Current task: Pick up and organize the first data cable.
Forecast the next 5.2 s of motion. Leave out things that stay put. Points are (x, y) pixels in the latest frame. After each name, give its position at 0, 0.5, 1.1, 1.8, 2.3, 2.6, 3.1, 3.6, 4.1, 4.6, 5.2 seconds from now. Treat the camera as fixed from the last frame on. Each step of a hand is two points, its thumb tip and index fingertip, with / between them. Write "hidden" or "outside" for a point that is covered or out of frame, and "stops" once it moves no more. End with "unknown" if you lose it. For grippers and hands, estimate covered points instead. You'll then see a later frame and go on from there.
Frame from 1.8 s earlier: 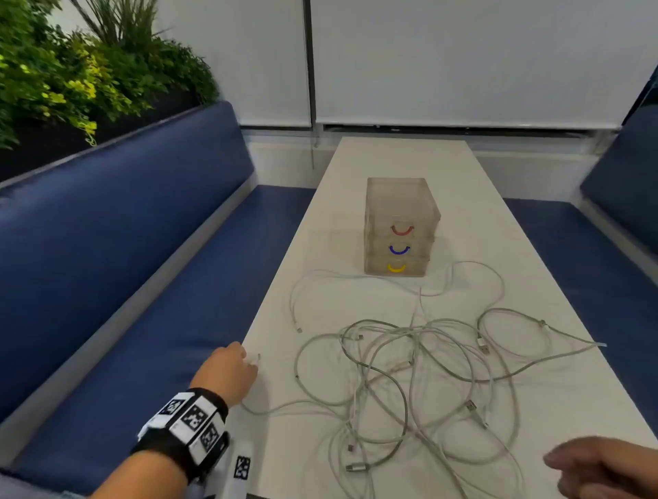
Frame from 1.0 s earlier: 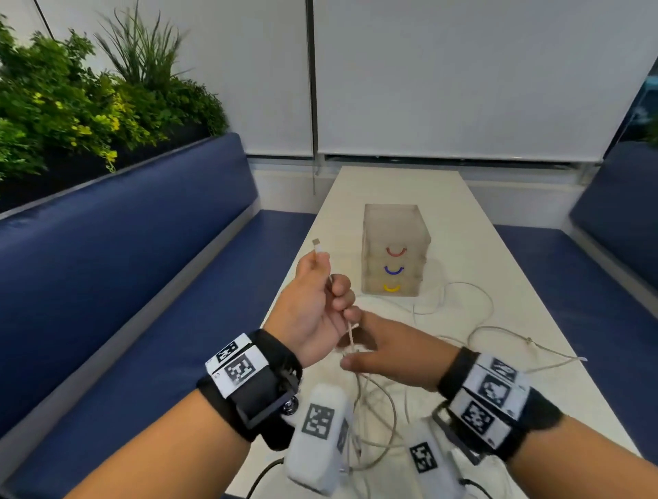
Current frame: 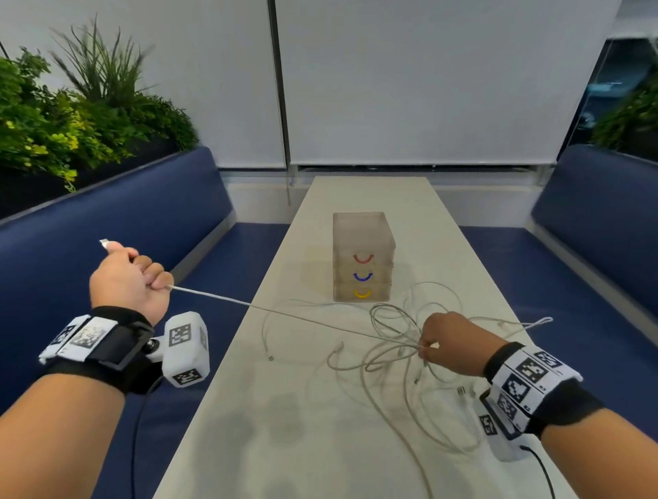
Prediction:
bunch of white data cables: (360, 333) (359, 344) (361, 317) (351, 302) (368, 276) (352, 277) (327, 267) (289, 239) (359, 316) (373, 286) (370, 315)
left hand: (116, 241)/(135, 254) (332, 265)/(326, 279) (321, 248)/(334, 251) (282, 207)/(295, 206) (225, 214)/(244, 212) (167, 214)/(183, 209) (260, 189)/(275, 184) (114, 181)/(122, 169) (318, 254)/(333, 254) (345, 227)/(351, 240) (355, 238)/(361, 255)
right hand: (415, 345)/(419, 353) (372, 308)/(372, 318) (372, 319)/(375, 333) (380, 299)/(372, 303) (423, 269)/(419, 290) (471, 293)/(463, 316) (337, 302)/(335, 265) (391, 282)/(404, 282) (383, 248)/(388, 265) (384, 284)/(404, 297) (379, 260)/(382, 227)

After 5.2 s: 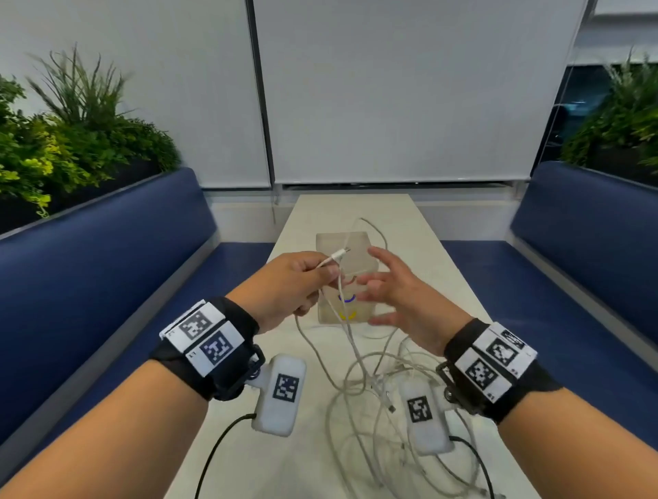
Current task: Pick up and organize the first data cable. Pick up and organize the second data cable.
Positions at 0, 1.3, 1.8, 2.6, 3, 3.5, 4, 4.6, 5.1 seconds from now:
bunch of white data cables: (352, 345) (222, 426) (253, 388) (279, 312) (313, 340) (304, 255) (309, 222) (340, 257) (369, 386)
left hand: (335, 265)/(341, 282) (173, 365)/(189, 368) (230, 322)/(244, 325) (111, 242)/(119, 250) (330, 304)/(324, 298) (206, 187)/(215, 210) (181, 248)/(192, 259) (236, 296)/(246, 310) (230, 285)/(239, 300)
right hand: (359, 287)/(361, 253) (264, 369)/(258, 369) (243, 315)/(237, 323) (354, 334)/(363, 340) (316, 295)/(305, 301) (372, 309)/(370, 320) (411, 243)/(396, 233) (425, 249)/(406, 245) (415, 444)/(449, 426)

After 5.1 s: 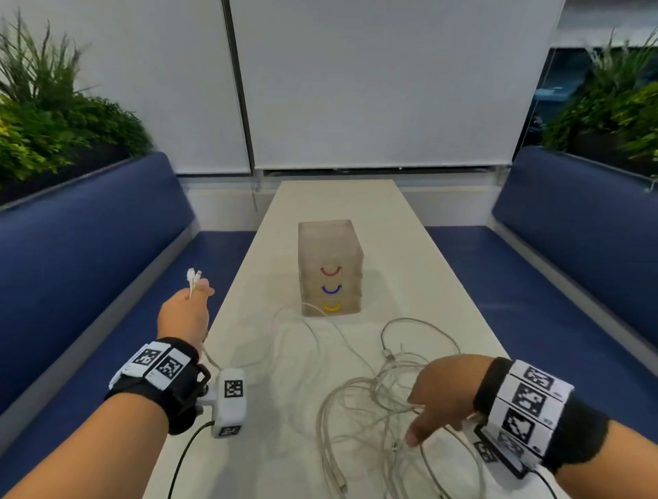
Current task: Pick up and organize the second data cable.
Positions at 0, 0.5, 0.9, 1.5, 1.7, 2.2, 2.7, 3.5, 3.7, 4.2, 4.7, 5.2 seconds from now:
bunch of white data cables: (355, 381) (337, 379) (334, 375) (301, 344) (306, 341) (285, 291) (276, 306) (296, 259) (281, 247) (265, 243) (284, 231) (328, 304)
left hand: (204, 281)/(215, 296) (202, 294)/(213, 303) (202, 286)/(217, 295) (286, 260)/(307, 266) (283, 261)/(295, 275) (170, 230)/(182, 238) (129, 250)/(123, 259) (236, 237)/(240, 252) (194, 212)/(201, 226) (120, 195)/(133, 205) (212, 257)/(194, 269) (329, 292)/(327, 288)
right hand: (404, 444)/(436, 421) (385, 290)/(367, 299) (388, 324)/(386, 328) (302, 281)/(301, 270) (291, 290)/(301, 274) (321, 302)/(337, 314) (363, 287)/(373, 297) (316, 275)/(327, 286) (323, 273)/(331, 283) (362, 288)/(370, 296) (347, 254)/(352, 266) (318, 281)/(326, 284)

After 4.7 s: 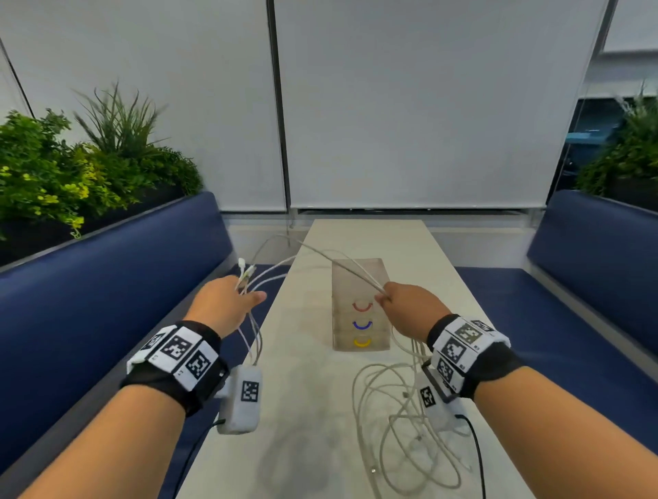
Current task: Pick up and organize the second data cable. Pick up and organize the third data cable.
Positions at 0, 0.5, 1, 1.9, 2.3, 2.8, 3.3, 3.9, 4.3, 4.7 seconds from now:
bunch of white data cables: (324, 268) (363, 337) (350, 300) (365, 398) (370, 408) (372, 407) (352, 371) (328, 326) (300, 306) (312, 331)
left hand: (261, 288)/(246, 298) (364, 325)/(363, 322) (289, 260)/(289, 273) (327, 323)/(327, 316) (309, 312)/(321, 310) (307, 288)/(315, 290) (333, 289)/(365, 305) (253, 251)/(273, 269) (147, 231)/(166, 246) (232, 270)/(219, 278)
right hand: (381, 292)/(385, 302) (354, 315)/(361, 319) (397, 338)/(419, 353) (479, 329)/(471, 298) (447, 436)/(430, 450) (435, 344)/(430, 351) (346, 302)/(364, 298) (337, 345)/(339, 357) (379, 330)/(385, 340) (377, 326)/(388, 334)

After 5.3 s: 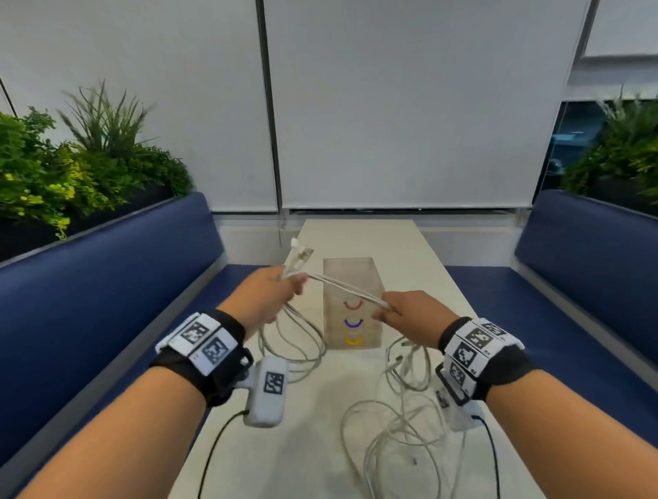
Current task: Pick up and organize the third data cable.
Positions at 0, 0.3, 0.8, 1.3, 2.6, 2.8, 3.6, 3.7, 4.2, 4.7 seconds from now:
bunch of white data cables: (339, 293) (328, 286) (325, 303) (326, 318) (309, 266) (329, 333) (343, 330) (342, 325) (336, 317) (330, 319)
left hand: (306, 273)/(302, 293) (261, 250)/(261, 271) (241, 273)/(243, 295) (201, 286)/(204, 306) (192, 247)/(200, 261) (309, 288)/(299, 299) (337, 303)/(322, 314) (331, 293)/(316, 307) (309, 283)/(294, 297) (284, 275)/(273, 293)
right hand: (370, 311)/(390, 321) (387, 319)/(402, 324) (396, 336)/(395, 331) (440, 317)/(429, 324) (419, 319)/(411, 325) (380, 316)/(378, 314) (355, 317)/(356, 312) (357, 320)/(356, 325) (363, 335)/(373, 341) (400, 340)/(395, 347)

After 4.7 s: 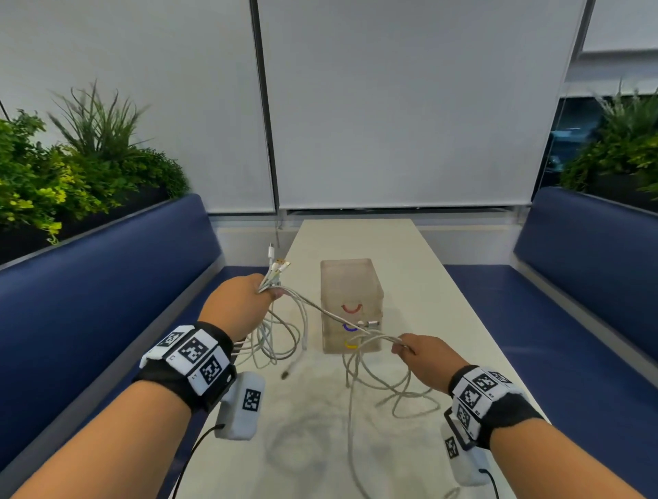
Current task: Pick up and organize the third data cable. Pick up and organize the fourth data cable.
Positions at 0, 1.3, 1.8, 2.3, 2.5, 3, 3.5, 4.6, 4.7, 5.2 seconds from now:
bunch of white data cables: (327, 324) (336, 383) (333, 390) (340, 393) (341, 389) (336, 371) (308, 313) (328, 264) (321, 260) (302, 268)
left hand: (279, 281)/(268, 299) (307, 319)/(290, 324) (275, 295)/(278, 296) (251, 271)/(252, 282) (264, 269)/(263, 291) (320, 290)/(333, 307) (184, 236)/(192, 245) (281, 223)/(284, 240) (262, 213)/(267, 229) (203, 214)/(208, 227)
right hand: (399, 345)/(395, 352) (383, 463)/(379, 463) (390, 391)/(380, 396) (429, 487)/(424, 491) (402, 370)/(398, 369) (320, 318)/(343, 306) (364, 342)/(374, 354) (368, 306)/(381, 317) (374, 311)/(386, 322) (405, 339)/(398, 337)

